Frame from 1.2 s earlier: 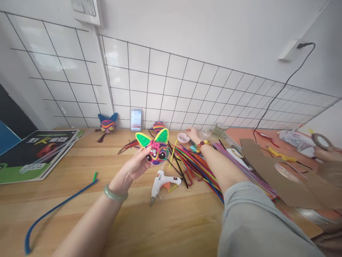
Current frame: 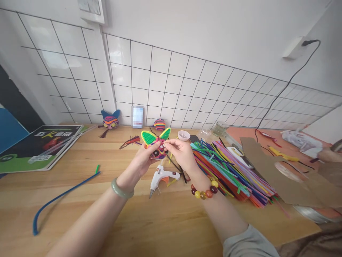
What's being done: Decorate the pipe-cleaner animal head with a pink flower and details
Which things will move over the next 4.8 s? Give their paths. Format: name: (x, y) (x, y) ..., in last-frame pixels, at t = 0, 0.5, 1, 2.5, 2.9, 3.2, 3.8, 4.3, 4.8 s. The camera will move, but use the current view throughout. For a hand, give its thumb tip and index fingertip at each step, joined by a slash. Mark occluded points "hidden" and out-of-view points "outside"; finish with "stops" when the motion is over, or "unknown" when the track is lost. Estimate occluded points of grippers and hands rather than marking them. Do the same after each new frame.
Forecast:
pipe-cleaner animal head with green ears: (157, 146) (160, 147) (165, 147) (166, 150) (165, 150) (165, 150) (163, 150) stops
left hand: (162, 142)/(162, 142) (159, 140)/(164, 143) (166, 147)/(166, 143) (169, 149)/(169, 146) (169, 149)/(169, 147) (170, 150)/(169, 148) (168, 150)/(168, 149) (168, 148)/(166, 147) (165, 146)/(165, 146)
right hand: (164, 143)/(163, 144) (170, 140)/(169, 141) (171, 141)/(169, 139) (174, 144)/(173, 144) (174, 144)/(174, 145) (174, 145)/(174, 146) (171, 148)/(170, 135) (169, 153)/(163, 140) (170, 150)/(164, 138)

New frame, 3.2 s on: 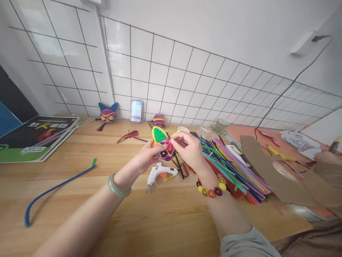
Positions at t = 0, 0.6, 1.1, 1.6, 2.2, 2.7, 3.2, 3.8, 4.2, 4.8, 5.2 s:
pipe-cleaner animal head with green ears: (164, 146) (162, 145) (160, 143) (160, 144) (157, 143) (153, 141) (155, 141) (158, 145) (159, 145) (161, 141) (160, 140)
left hand: (169, 145)/(168, 143) (167, 145)/(167, 144) (167, 144)/(165, 143) (164, 141)/(163, 141) (160, 139)/(160, 138) (155, 137)/(154, 136) (158, 137)/(157, 137) (165, 144)/(158, 140) (166, 145)/(160, 140) (164, 141)/(162, 139) (166, 143)/(159, 136)
right hand: (173, 140)/(173, 141) (170, 143)/(169, 130) (168, 148)/(162, 135) (168, 146)/(163, 133) (175, 139)/(176, 125) (185, 127)/(187, 122) (179, 122)/(178, 122) (165, 144)/(161, 141) (167, 145)/(163, 143) (171, 145)/(169, 143) (168, 144)/(167, 143)

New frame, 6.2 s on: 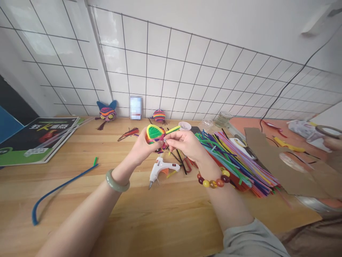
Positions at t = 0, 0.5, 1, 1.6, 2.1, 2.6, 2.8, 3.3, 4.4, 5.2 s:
pipe-cleaner animal head with green ears: (158, 137) (156, 135) (154, 134) (159, 140) (158, 137) (157, 136) (157, 137) (159, 137) (158, 138) (133, 126)
small silvery flower ornament: (160, 138) (157, 137) (155, 136) (158, 136) hidden hidden hidden hidden hidden (137, 123)
left hand: (166, 142)/(159, 133) (157, 137)/(155, 128) (155, 136)/(153, 130) (160, 137)/(162, 136) (163, 139)/(159, 134) (165, 142)/(158, 126) (165, 143)/(158, 125) (163, 141)/(161, 130) (162, 140)/(162, 138) (139, 125)/(136, 120)
right hand: (165, 141)/(164, 140) (170, 138)/(166, 133) (167, 141)/(162, 138) (167, 141)/(163, 137) (165, 141)/(163, 140) (164, 142)/(162, 141) (164, 143)/(162, 142) (165, 141)/(164, 140) (163, 141)/(160, 138) (165, 138)/(159, 136)

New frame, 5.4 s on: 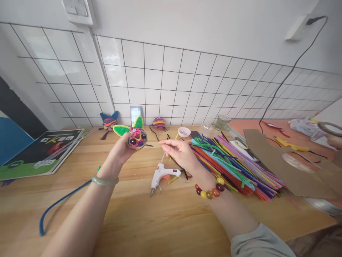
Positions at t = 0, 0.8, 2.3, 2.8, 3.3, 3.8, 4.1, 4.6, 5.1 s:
pipe-cleaner animal head with green ears: (135, 136) (158, 145) (159, 148) (160, 150) (160, 150) (158, 148) (160, 150) stops
small silvery flower ornament: (137, 131) hidden hidden (161, 145) (161, 145) (159, 144) (161, 145) (162, 147) hidden
left hand: (135, 132)/(136, 130) (161, 145)/(161, 144) (161, 146)/(160, 147) (161, 146)/(161, 147) (162, 146)/(163, 146) (160, 145)/(160, 144) (161, 146)/(162, 146) (162, 148)/(164, 149) (163, 147)/(165, 146)
right hand: (162, 146)/(157, 144) (162, 146)/(158, 143) (163, 145)/(163, 146) (165, 144)/(160, 146) (167, 143)/(162, 143) (168, 144)/(164, 143) (167, 145)/(162, 144) stops

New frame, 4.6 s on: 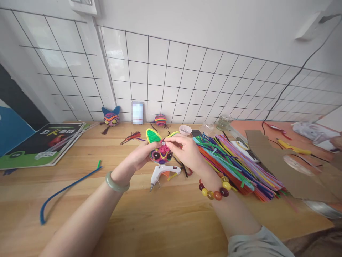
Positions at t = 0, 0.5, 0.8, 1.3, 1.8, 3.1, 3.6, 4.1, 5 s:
right hand: (167, 143)/(163, 142) (168, 143)/(164, 143) (168, 142)/(164, 142) (167, 143)/(164, 143) (164, 144)/(163, 144) (161, 146)/(160, 148) (160, 147)/(162, 149) (164, 142)/(167, 147) (163, 142)/(164, 146)

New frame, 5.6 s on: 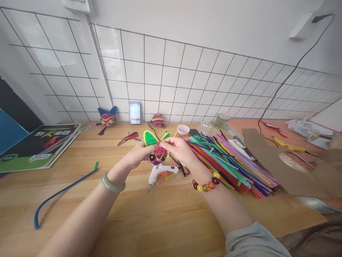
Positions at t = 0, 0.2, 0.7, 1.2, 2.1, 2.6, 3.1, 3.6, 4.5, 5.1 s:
pipe-cleaner animal head with green ears: (157, 150) (156, 150) (155, 149) (155, 148) (154, 149) (154, 148) (149, 143) (150, 143) (156, 148) (148, 145)
small silvery flower ornament: hidden hidden hidden hidden hidden (157, 144) (147, 136) (150, 138) hidden hidden
left hand: (161, 146)/(160, 147) (162, 148)/(161, 148) (160, 145)/(159, 148) (158, 146)/(158, 146) (158, 145)/(157, 145) (156, 144)/(155, 145) (146, 138)/(152, 139) (149, 138)/(151, 137) (158, 145)/(159, 145) (154, 141)/(152, 140)
right hand: (159, 143)/(160, 146) (159, 143)/(161, 146) (158, 144)/(159, 146) (157, 147)/(158, 146) (157, 147)/(159, 147) (157, 148)/(158, 145) (163, 144)/(163, 145) (162, 148)/(162, 148) (159, 146)/(159, 146) (170, 146)/(172, 150)

